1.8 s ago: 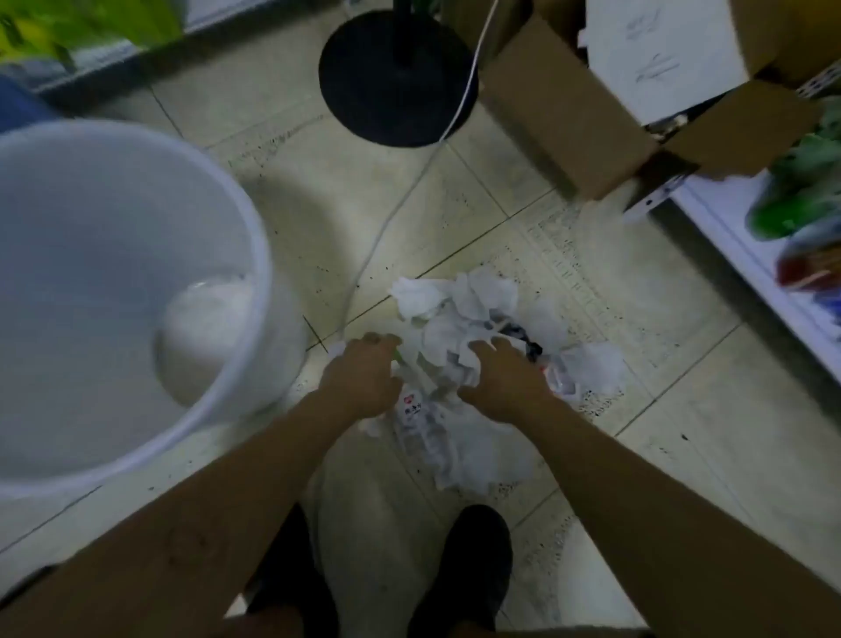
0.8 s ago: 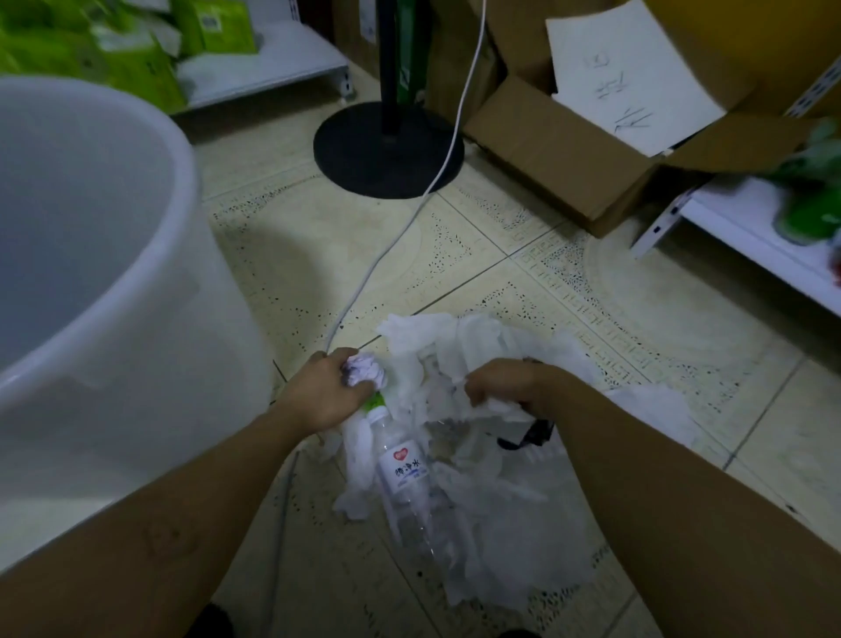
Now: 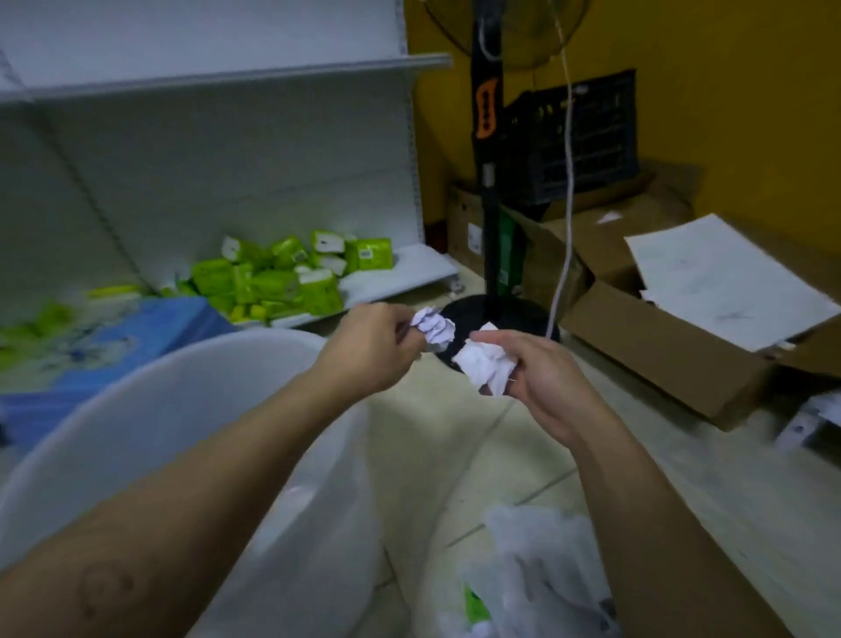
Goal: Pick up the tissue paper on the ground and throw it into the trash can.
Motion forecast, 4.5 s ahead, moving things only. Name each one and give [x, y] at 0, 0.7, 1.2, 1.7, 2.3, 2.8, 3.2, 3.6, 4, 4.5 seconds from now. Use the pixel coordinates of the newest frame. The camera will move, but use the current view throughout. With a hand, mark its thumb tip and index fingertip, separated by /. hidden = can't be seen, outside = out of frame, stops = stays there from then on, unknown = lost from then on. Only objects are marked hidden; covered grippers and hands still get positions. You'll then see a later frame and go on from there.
white tissue: [523, 529] [523, 529] [523, 529] [548, 538] [551, 526] [544, 546] [527, 535] [514, 527] [514, 487] [404, 326]
white tissue: hidden hidden hidden hidden hidden hidden hidden [583, 565] [574, 500] [454, 352]
left hand: [413, 330]/[404, 347] [377, 377]/[372, 339] [551, 563]/[541, 518] [547, 580]/[530, 528] [544, 565]/[541, 547] [522, 541]/[523, 537] [508, 520]/[512, 524] [494, 532]/[495, 528] [513, 460]/[514, 488] [394, 334]/[398, 341]
right hand: [492, 355]/[473, 341] [391, 391]/[403, 338] [610, 555]/[624, 514] [585, 570]/[589, 577] [563, 558]/[570, 553] [562, 561]/[562, 562] [549, 573]/[563, 564] [585, 576]/[590, 577] [567, 475]/[561, 489] [456, 364]/[462, 354]

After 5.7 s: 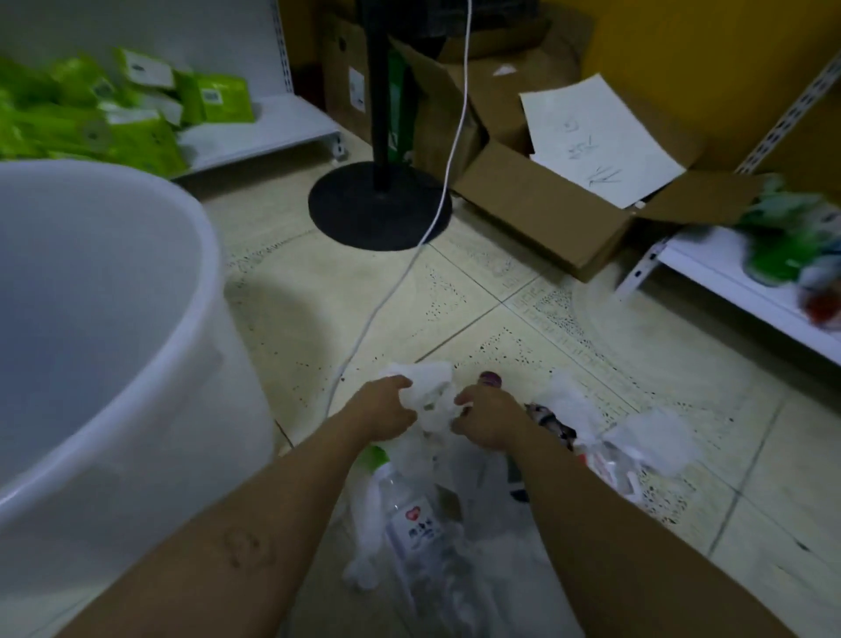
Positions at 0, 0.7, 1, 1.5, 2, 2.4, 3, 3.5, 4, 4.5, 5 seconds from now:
white tissue: hidden [395, 421] [360, 420] [375, 453] [376, 364] [245, 196] hidden hidden hidden hidden hidden
white tissue: [423, 383] [398, 376] [384, 365] [406, 389] [462, 335] [316, 183] hidden hidden hidden hidden hidden
white tissue: hidden hidden hidden hidden hidden hidden hidden hidden [384, 490] [364, 499] [383, 383]
white tissue: hidden hidden hidden hidden hidden hidden hidden hidden [432, 402] [429, 367] [419, 333]
left hand: [419, 411]/[415, 382] [386, 426]/[392, 412] [353, 398]/[353, 413] [360, 408]/[373, 426] [372, 328]/[363, 354] [192, 203]/[218, 201] [129, 252]/[118, 208] [396, 452]/[389, 410] [366, 494]/[376, 476] [353, 466]/[362, 470] [362, 368]/[369, 382]
right hand: [451, 425]/[456, 401] [407, 395]/[409, 353] [394, 377]/[403, 375] [371, 384]/[384, 393] [463, 321]/[456, 321] [321, 152]/[297, 174] [233, 247]/[224, 185] [440, 374]/[424, 347] [434, 427]/[422, 426] [430, 379]/[431, 370] [413, 333]/[423, 342]

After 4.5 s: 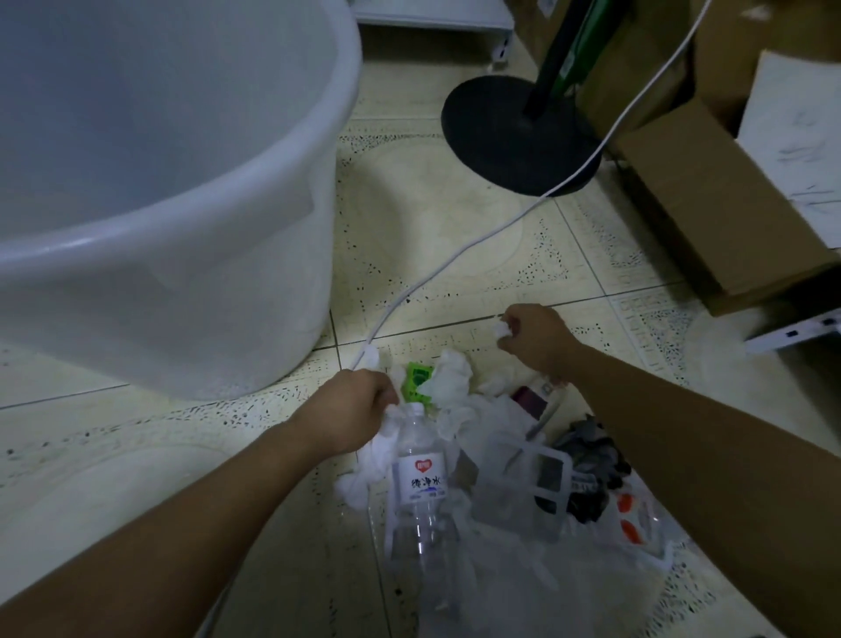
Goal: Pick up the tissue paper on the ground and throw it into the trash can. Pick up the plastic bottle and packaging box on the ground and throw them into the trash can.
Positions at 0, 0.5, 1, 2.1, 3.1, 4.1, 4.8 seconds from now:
white tissue: [386, 428] [466, 323] [371, 93] hidden hidden hidden hidden
white tissue: [503, 329] [525, 286] [423, 37] hidden hidden hidden hidden
white tissue: hidden hidden hidden hidden [470, 416] [469, 206] outside
clear bottle with purple cap: [530, 401] [530, 401] [530, 401] [530, 401] [530, 407] [569, 213] hidden
left hand: [389, 391]/[396, 398] [452, 295]/[451, 315] [330, 44]/[363, 24] [481, 415]/[477, 368] [462, 411]/[459, 415] [452, 208]/[480, 160] outside
right hand: [498, 342]/[504, 333] [518, 284]/[524, 298] outside [578, 394]/[573, 343] [543, 445]/[510, 385] [575, 204]/[590, 207] outside

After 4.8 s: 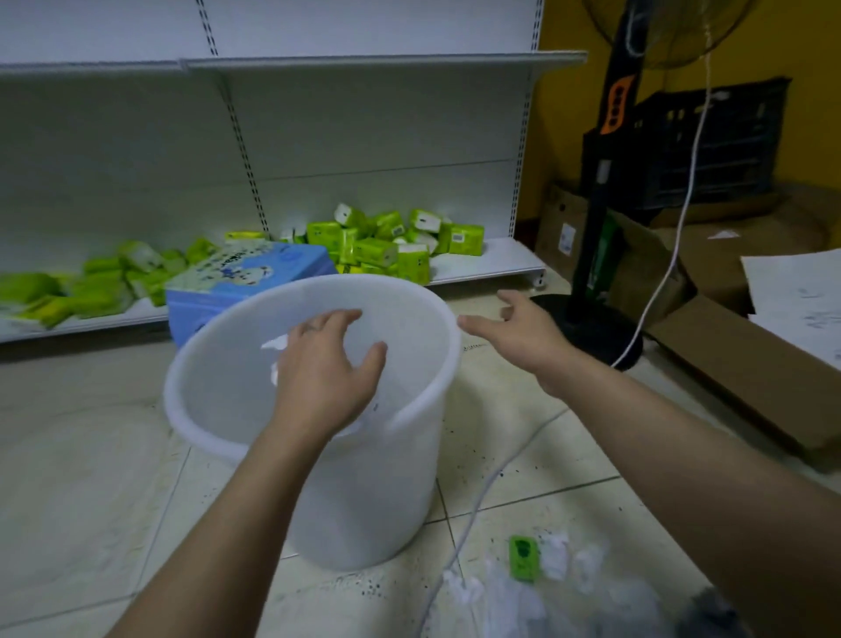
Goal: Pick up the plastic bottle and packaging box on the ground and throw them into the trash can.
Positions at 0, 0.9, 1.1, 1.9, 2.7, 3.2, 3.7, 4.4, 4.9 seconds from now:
white tissue: [553, 555] [553, 555] [553, 555] [554, 568] [532, 366] [354, 322] hidden hidden hidden
white tissue: [683, 475] [683, 475] [683, 475] [587, 516] [579, 400] [411, 303] hidden hidden hidden
white tissue: [587, 566] [587, 566] [587, 566] [587, 566] [587, 566] [587, 566] [587, 566] [587, 566] [579, 590]
left hand: [377, 342]/[356, 311] [592, 529]/[578, 486] [566, 535]/[556, 497] [551, 572]/[551, 538] [527, 354]/[514, 370] [355, 327]/[359, 310] [502, 374]/[505, 318] [529, 595]/[522, 542] [522, 580]/[535, 539]
right hand: [455, 313]/[497, 287] [675, 533]/[684, 495] [658, 521]/[663, 485] [593, 522]/[582, 512] [575, 377]/[557, 385] [397, 277]/[379, 284] [518, 376]/[535, 305] [634, 623]/[618, 561] [583, 607]/[568, 560]

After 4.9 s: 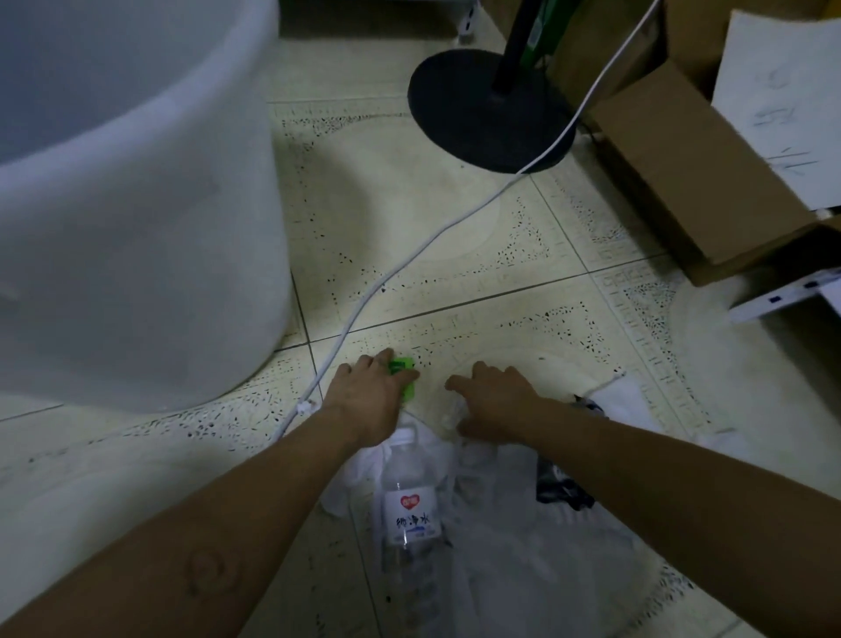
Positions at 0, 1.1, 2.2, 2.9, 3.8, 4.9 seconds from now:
small green packaging box: [402, 376] [488, 111] hidden hidden hidden hidden
white tissue: [456, 408] [527, 174] hidden hidden hidden hidden
white tissue: [348, 480] [348, 480] [348, 480] [348, 480] [351, 438] [294, 78]
white tissue: [506, 409] [506, 409] [506, 409] [497, 408] [509, 392] [470, 182]
left hand: [395, 406]/[416, 363] [504, 147]/[467, 87] [430, 337]/[439, 271] [374, 453]/[400, 392] [344, 380]/[354, 391] [326, 95]/[382, 66]
right hand: [457, 424]/[450, 379] [549, 175]/[519, 143] [469, 356]/[475, 264] [511, 432]/[489, 378] [511, 368]/[515, 366] [486, 183]/[479, 164]

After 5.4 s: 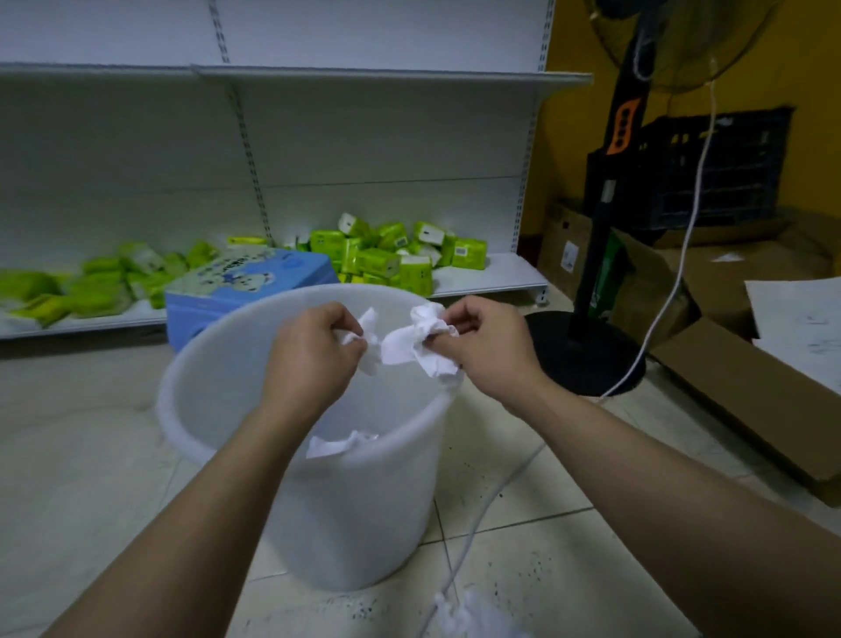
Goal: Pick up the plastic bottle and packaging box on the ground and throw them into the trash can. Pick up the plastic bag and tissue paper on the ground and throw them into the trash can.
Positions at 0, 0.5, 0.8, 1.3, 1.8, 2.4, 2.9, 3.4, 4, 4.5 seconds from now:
clear water bottle with red heart label: outside outside outside outside outside [529, 581] [555, 393] [349, 358] [363, 420] hidden
clear plastic packaging with white grid: outside outside outside outside outside [618, 553] [608, 398] [414, 344] hidden hidden
left hand: [363, 338]/[361, 336] [475, 409]/[469, 386] [564, 573]/[558, 537] outside/[535, 636] outside/[528, 588] [563, 564]/[522, 513] [570, 411]/[544, 328] [368, 359]/[345, 284] [583, 480]/[582, 440] [638, 601]/[629, 542]
right hand: [424, 338]/[437, 332] [496, 421]/[500, 377] [592, 558]/[583, 512] outside outside [636, 554]/[633, 550] [601, 400]/[598, 394] [422, 343]/[419, 324] [628, 490]/[628, 458] [760, 578]/[759, 549]

